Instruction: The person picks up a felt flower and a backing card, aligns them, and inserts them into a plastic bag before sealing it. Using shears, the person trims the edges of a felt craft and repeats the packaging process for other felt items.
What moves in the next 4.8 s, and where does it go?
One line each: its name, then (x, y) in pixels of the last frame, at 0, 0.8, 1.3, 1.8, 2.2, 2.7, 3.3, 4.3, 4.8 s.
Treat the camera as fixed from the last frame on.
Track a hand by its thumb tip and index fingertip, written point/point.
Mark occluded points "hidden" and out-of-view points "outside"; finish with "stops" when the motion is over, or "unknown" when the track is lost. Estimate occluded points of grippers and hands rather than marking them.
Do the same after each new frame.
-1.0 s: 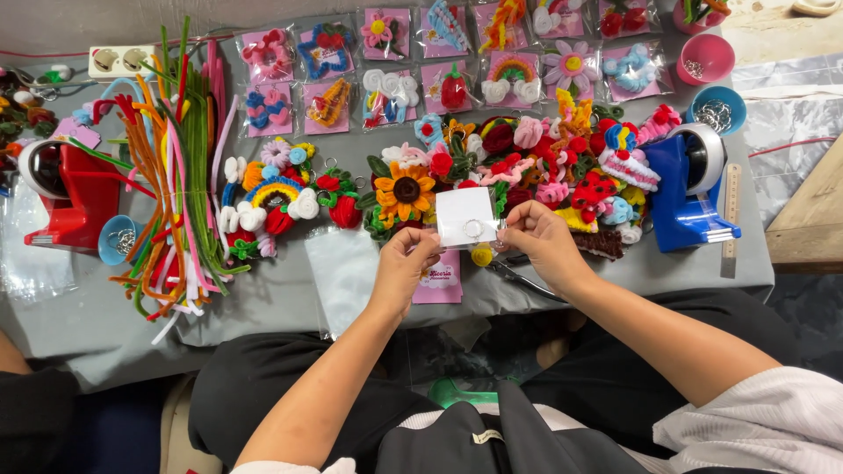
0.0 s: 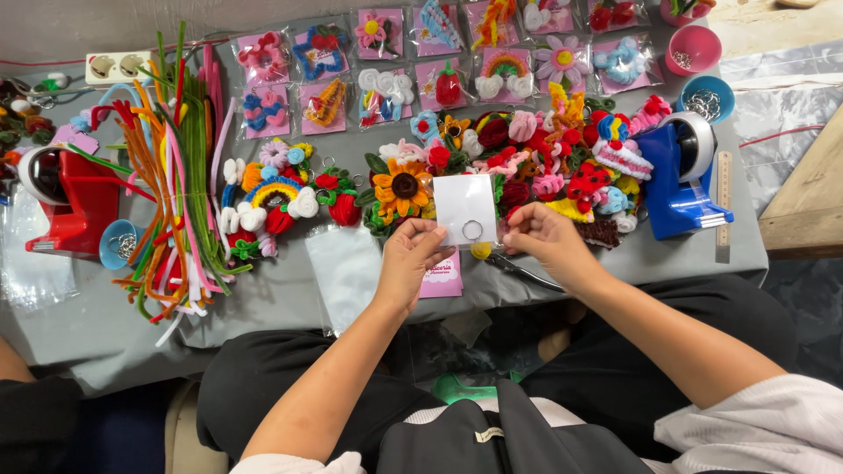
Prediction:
clear plastic bag with white backing card and keychain: (465, 209) (450, 202) (451, 203) (452, 204) (452, 205) (454, 200) (438, 191) stops
piece of clear tape: hidden (703, 213) (702, 210) (710, 222) (710, 228) (647, 204) (441, 214) (445, 217) (453, 212)
left hand: (443, 230)/(437, 228) (428, 226)/(418, 228) (428, 227)/(418, 227) (429, 227)/(419, 227) (430, 227)/(420, 227) (433, 222)/(423, 225) (421, 216)/(414, 216) stops
right hand: (503, 241)/(509, 223) (714, 210)/(712, 216) (712, 204)/(716, 218) (718, 222)/(716, 241) (711, 228)/(708, 234) (657, 206)/(653, 209) (453, 209)/(442, 206) (453, 213)/(441, 208) (460, 210)/(450, 201)

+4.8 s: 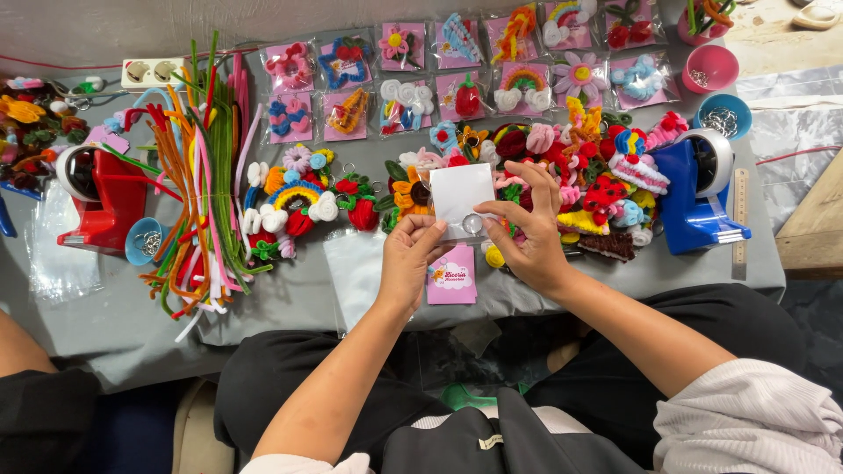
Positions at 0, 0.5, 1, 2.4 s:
right hand: (485, 217)/(475, 207) (491, 208)/(485, 199) (482, 218)/(483, 219) (466, 231)/(477, 222)

